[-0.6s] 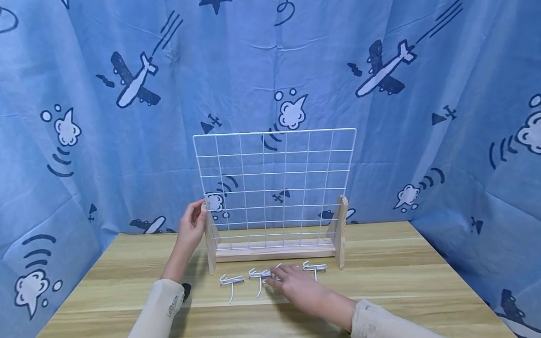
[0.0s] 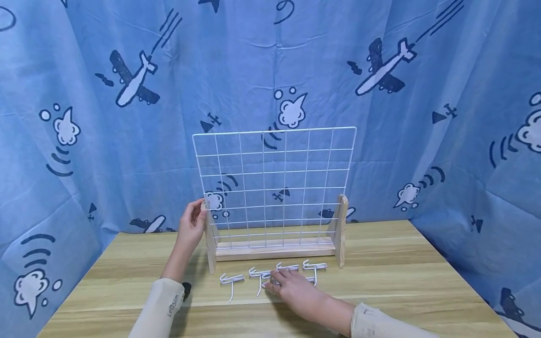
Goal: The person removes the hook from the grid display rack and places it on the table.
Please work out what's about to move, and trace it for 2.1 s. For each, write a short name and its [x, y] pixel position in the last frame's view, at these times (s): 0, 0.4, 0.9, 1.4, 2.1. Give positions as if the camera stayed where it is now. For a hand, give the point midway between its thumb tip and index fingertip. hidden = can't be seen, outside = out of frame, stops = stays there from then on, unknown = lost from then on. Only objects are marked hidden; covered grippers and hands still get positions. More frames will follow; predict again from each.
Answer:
right hand: [282, 287] [283, 288] [280, 291] [277, 301] [281, 296]

